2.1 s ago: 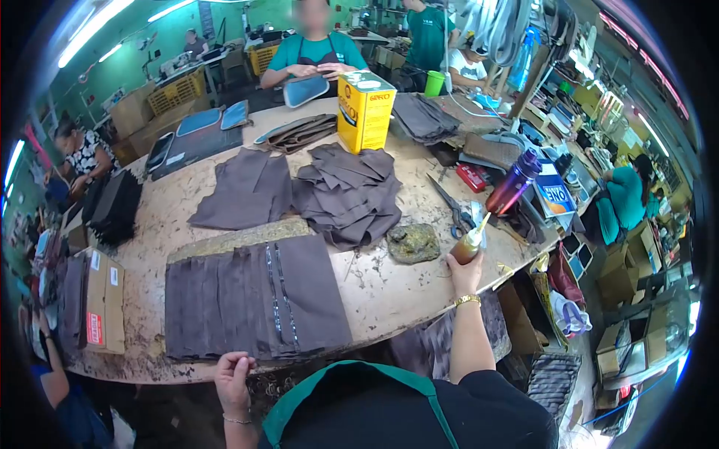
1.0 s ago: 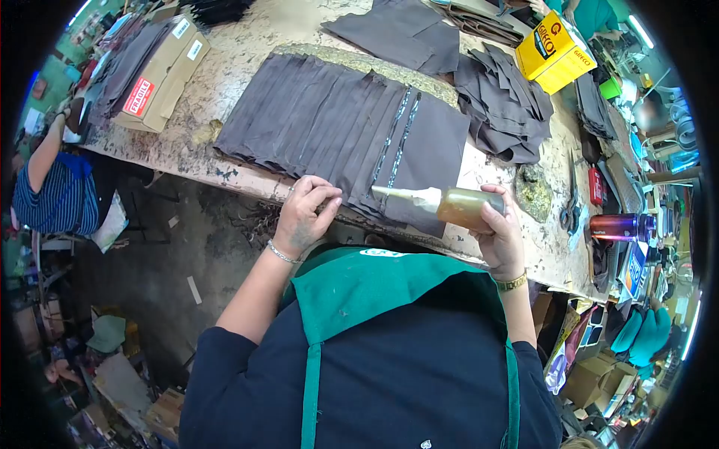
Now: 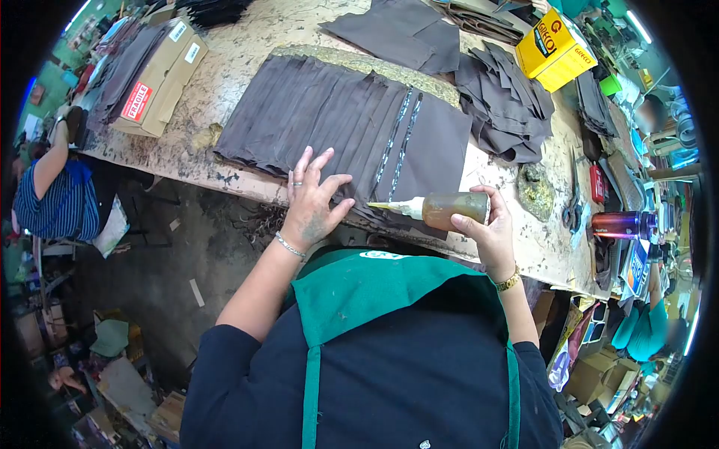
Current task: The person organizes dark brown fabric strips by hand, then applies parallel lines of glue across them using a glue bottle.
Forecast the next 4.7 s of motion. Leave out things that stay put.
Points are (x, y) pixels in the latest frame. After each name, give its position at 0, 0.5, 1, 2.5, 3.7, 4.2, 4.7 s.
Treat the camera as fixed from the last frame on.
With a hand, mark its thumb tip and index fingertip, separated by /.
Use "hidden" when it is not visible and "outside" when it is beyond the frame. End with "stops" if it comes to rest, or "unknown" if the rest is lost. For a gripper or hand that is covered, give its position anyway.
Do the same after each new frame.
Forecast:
amber glue squeeze bottle: (445, 210) (441, 211) (483, 113) (455, 116) (435, 176) (436, 182) (461, 105)
left hand: (349, 203)/(347, 180) (349, 203)/(346, 179) (339, 201)/(321, 162) unknown
right hand: (455, 217)/(471, 191) (455, 219)/(471, 188) (500, 120)/(508, 107) (465, 118)/(477, 104) (446, 180)/(456, 153) (457, 181)/(463, 147) (471, 106)/(486, 96)

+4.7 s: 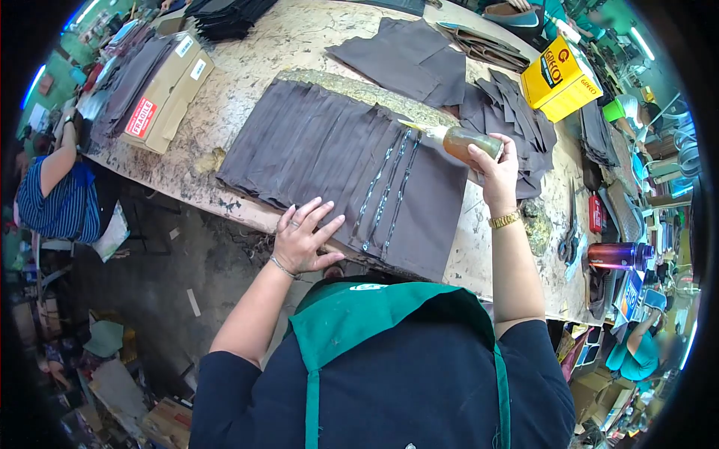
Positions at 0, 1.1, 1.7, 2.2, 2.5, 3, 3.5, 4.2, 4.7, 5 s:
amber glue squeeze bottle: (463, 145) (454, 130) (480, 125) (453, 140) (447, 148) (434, 174) (416, 203) (435, 190) (461, 150) (452, 136)
right hand: (473, 146)/(489, 135) (459, 135)/(478, 118) (499, 132)/(506, 124) (466, 141)/(485, 127) (460, 148)/(477, 131) (447, 173)/(461, 151) (430, 204)/(444, 175) (457, 191)/(466, 170) (480, 155)/(489, 144) (466, 139)/(480, 130)

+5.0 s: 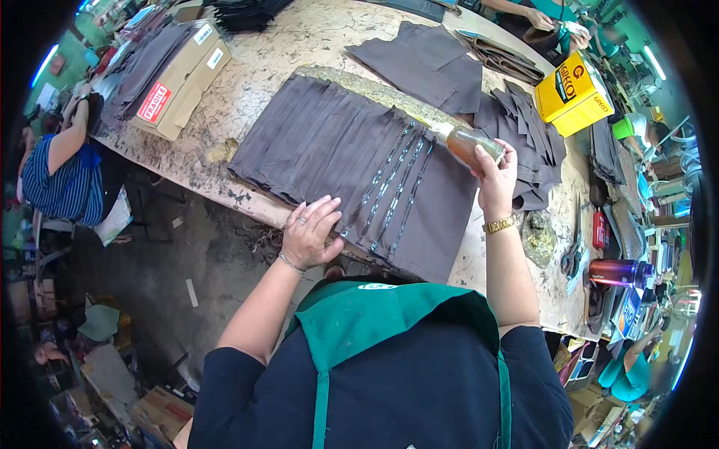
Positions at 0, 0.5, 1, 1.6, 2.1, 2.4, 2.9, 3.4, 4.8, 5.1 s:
amber glue squeeze bottle: (467, 144) (460, 144) (451, 149) (435, 180) (416, 210) (409, 220) (462, 150) (454, 138) (429, 170) (416, 188)
right hand: (481, 148)/(495, 140) (470, 146)/(486, 137) (461, 152)/(477, 137) (446, 181)/(459, 159) (429, 212)/(442, 185) (420, 228)/(432, 196) (480, 157)/(490, 144) (461, 141)/(480, 129) (441, 171)/(453, 152) (428, 191)/(441, 166)

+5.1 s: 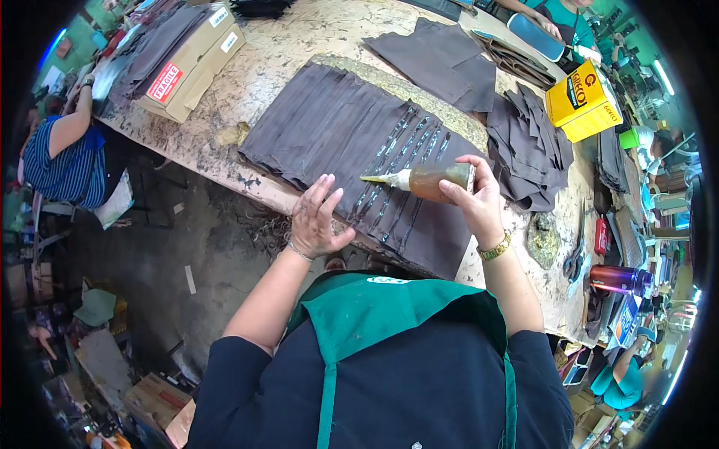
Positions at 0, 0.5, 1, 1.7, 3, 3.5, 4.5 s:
amber glue squeeze bottle: (431, 181) (416, 199) (456, 166) (466, 126) (431, 157) (406, 190) (457, 113)
left hand: (351, 224)/(341, 189) (351, 224)/(341, 190) (351, 225)/(337, 192) (352, 224)/(339, 190) (352, 225)/(336, 190) (353, 225)/(330, 194) (190, 153)/(189, 158)
right hand: (444, 184)/(457, 161) (428, 204)/(442, 176) (476, 173)/(487, 152) (475, 131)/(491, 123) (445, 159)/(457, 140) (420, 194)/(431, 169) (466, 114)/(483, 104)

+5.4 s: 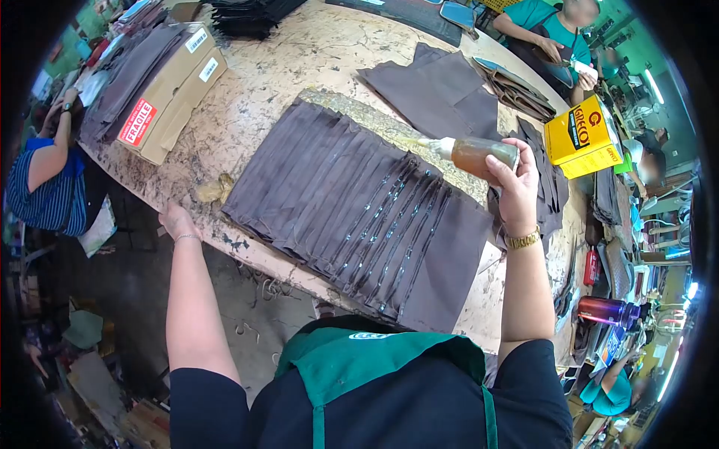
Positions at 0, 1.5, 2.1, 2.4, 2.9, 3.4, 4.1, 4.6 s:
amber glue squeeze bottle: (475, 156) (447, 182) (431, 206) (413, 235) (408, 252) (452, 157) (439, 158) (429, 177)
right hand: (491, 158)/(503, 140) (461, 184)/(474, 164) (445, 210)/(457, 184) (426, 238)/(439, 209) (427, 256)/(440, 222) (464, 159)/(478, 144) (451, 161)/(465, 143) (444, 181)/(455, 159)

